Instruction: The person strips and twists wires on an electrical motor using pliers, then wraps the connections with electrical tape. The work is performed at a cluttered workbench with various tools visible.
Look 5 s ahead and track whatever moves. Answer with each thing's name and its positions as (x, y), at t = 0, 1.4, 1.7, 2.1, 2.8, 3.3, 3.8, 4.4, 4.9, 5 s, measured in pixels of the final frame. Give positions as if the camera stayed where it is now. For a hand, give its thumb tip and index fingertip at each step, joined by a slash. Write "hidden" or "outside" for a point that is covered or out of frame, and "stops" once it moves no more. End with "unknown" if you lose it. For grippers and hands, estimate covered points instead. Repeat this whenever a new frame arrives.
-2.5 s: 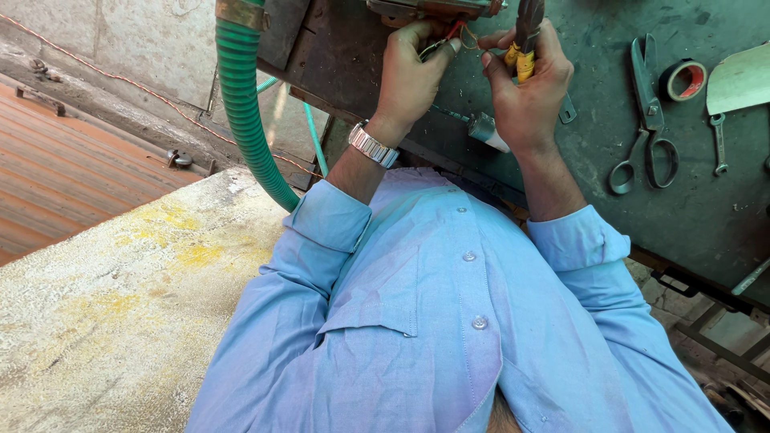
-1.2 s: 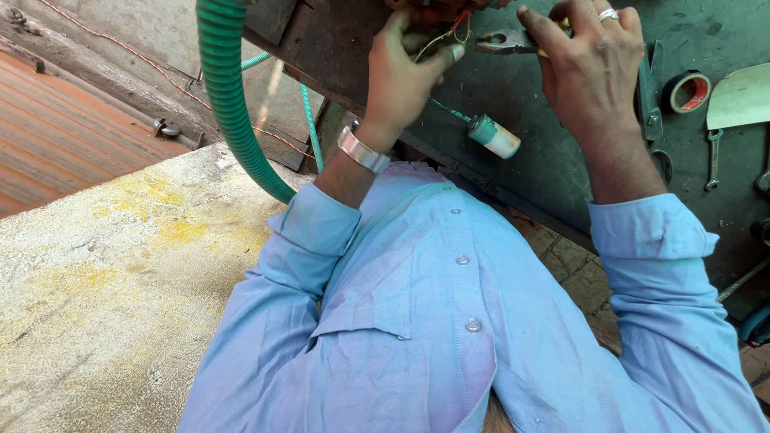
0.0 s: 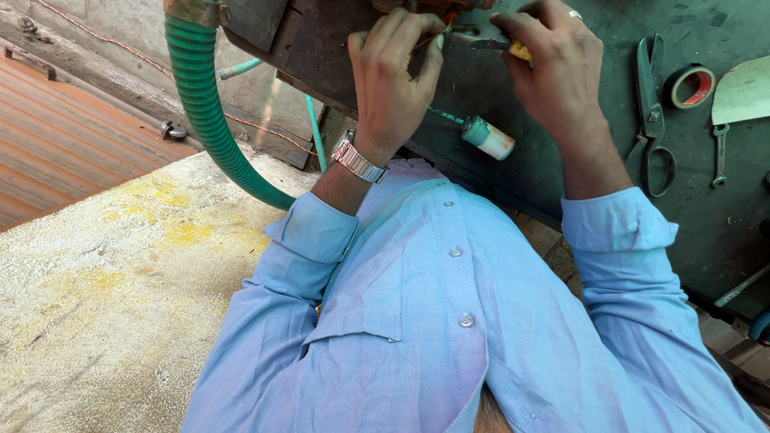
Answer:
pliers with red and yellow handles: (515, 48) hidden (487, 22) (492, 47) (498, 84) (470, 84) (454, 93) (454, 93) (469, 94) (473, 94)
yellow motor wire: (423, 42) (414, 37) (416, 35) (417, 32) (420, 27) (414, 31) (405, 33) (407, 33) hidden hidden
left hand: (438, 38)/(437, 28) (431, 36)/(425, 33) (433, 35)/(427, 26) (423, 48)/(427, 32) (435, 31)/(431, 22) (433, 27)/(428, 19) (430, 24)/(429, 22) (430, 23)/(424, 17) (434, 36)/(428, 30) (432, 40)/(436, 25)

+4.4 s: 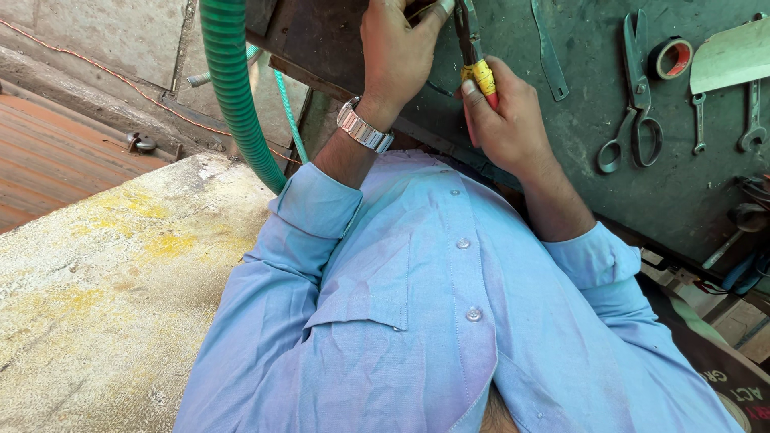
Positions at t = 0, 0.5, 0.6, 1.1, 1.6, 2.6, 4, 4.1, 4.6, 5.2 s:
pliers with red and yellow handles: (475, 67) (486, 71) (489, 72) (494, 54) (483, 67) (502, 77) (532, 30) (537, 27) (538, 0) outside
yellow motor wire: (421, 11) hidden hidden hidden (426, 6) (429, 5) (442, 11) (442, 12) (442, 8) outside
left hand: outside (452, 11)/(446, 5) (450, 16)/outside (449, 10)/outside (444, 4)/outside (446, 4)/outside (450, 16)/(446, 8) (451, 17)/(446, 7) (450, 17)/(443, 4) (445, 1)/outside
right hand: (467, 80)/(466, 79) (469, 93)/(474, 85) (476, 108)/(473, 85) (488, 96)/(482, 46) (484, 102)/(487, 43) (497, 106)/(496, 56) (554, 37)/outside (561, 31)/outside outside outside

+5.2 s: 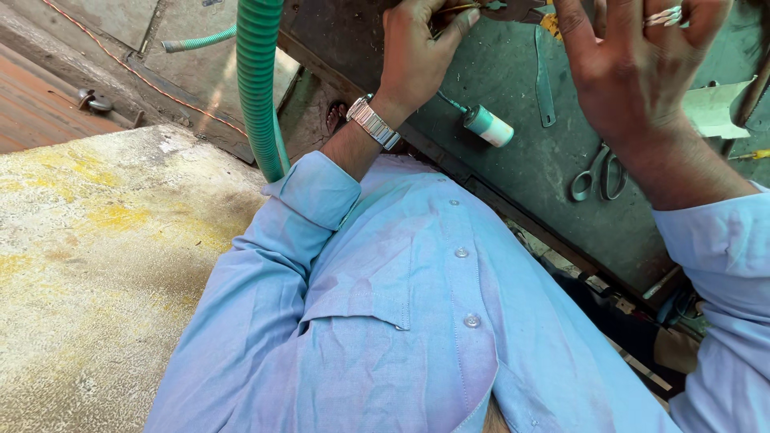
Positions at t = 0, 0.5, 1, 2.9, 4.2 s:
pliers with red and yellow handles: (544, 17) (552, 18) hidden hidden (579, 100)
left hand: (476, 14)/outside (476, 24)/(478, 7) (465, 25)/(477, 5) (473, 24)/(495, 9) (492, 12)/(496, 1)
right hand: (619, 8)/outside outside (630, 14)/outside (633, 24)/(624, 33) (562, 104)/(567, 87)

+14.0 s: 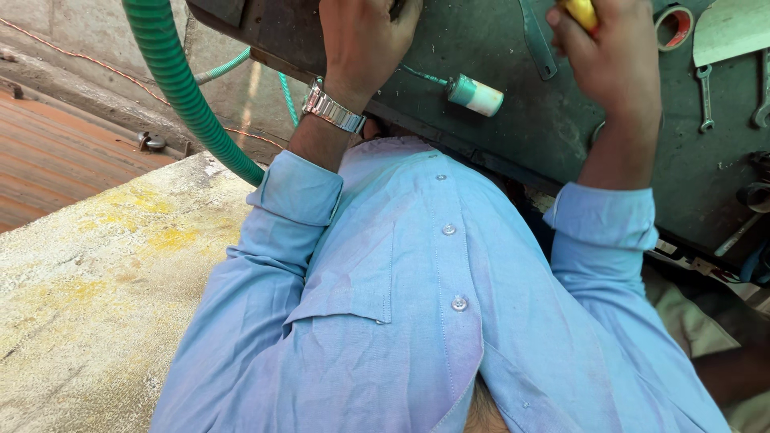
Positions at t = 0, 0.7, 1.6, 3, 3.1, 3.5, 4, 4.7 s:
yellow motor wire: hidden hidden outside outside outside outside outside (406, 15)
left hand: outside/(404, 1) outside (379, 10)/outside outside outside outside outside outside
right hand: (562, 18)/(566, 16) (530, 41)/(538, 16) outside outside outside outside outside (416, 66)/(413, 69)

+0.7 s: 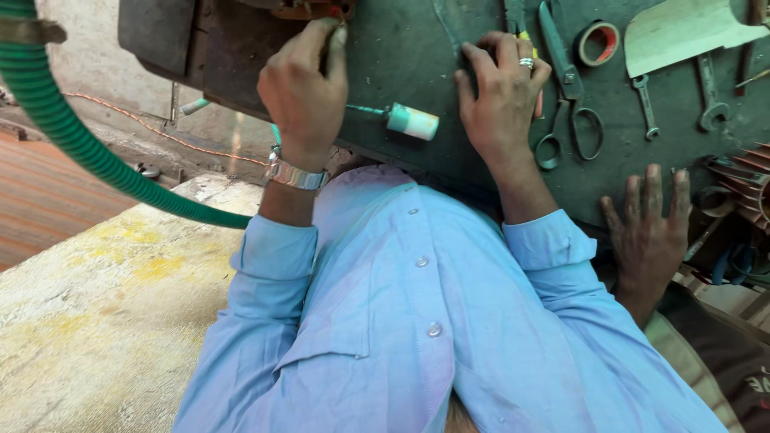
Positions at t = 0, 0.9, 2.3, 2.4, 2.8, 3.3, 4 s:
yellow motor wire: hidden (280, 38) (244, 32) stops
yellow motor wire: hidden (331, 27) (323, 37) (322, 35) (324, 33) (318, 33) (343, 63)
left hand: (340, 31)/(333, 28) (314, 63)/(310, 36) (309, 23)/(324, 19) (307, 20)/(322, 19) (309, 23)/(319, 24) (308, 30)/(313, 22) (311, 39)/(325, 33)
right hand: (470, 74)/(473, 52) (336, 41)/(342, 24) (329, 52)/(329, 44) (331, 51)/(334, 46) (329, 45)/(335, 43) (318, 40)/(329, 42) (358, 110)/(357, 112)

